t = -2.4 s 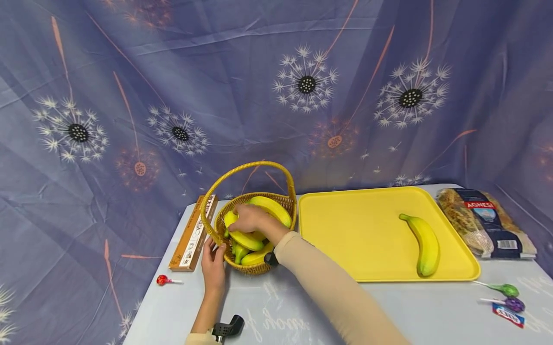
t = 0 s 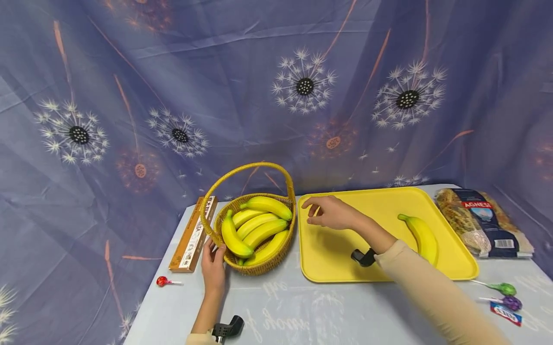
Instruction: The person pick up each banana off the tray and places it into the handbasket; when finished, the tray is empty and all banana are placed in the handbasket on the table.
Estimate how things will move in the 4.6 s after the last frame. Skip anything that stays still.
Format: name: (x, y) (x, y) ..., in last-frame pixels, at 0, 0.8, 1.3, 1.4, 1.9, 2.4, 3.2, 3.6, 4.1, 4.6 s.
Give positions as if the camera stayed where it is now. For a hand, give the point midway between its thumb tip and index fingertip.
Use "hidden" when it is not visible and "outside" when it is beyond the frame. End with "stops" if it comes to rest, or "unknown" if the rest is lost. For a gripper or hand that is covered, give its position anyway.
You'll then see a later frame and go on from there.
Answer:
yellow banana: (426, 241) (424, 244) (412, 241) (408, 240) (380, 241) (341, 226) (277, 210) (257, 213) (251, 219) (242, 229)
right hand: (304, 217) (413, 228) (417, 241) (414, 241) (385, 243) (341, 228) (268, 203) (245, 201) (239, 207) (240, 221)

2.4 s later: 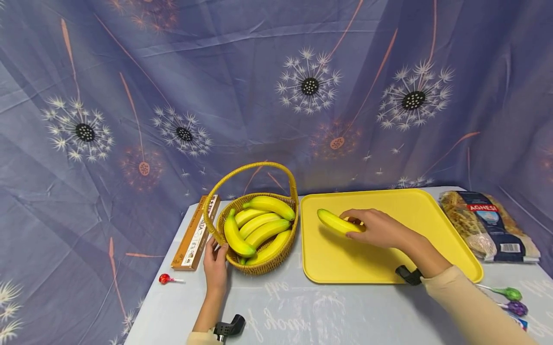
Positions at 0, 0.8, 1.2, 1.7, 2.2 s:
yellow banana: (345, 227) (280, 210) (260, 212) (254, 218) (245, 228)
right hand: (344, 229) (271, 202) (248, 201) (242, 206) (243, 221)

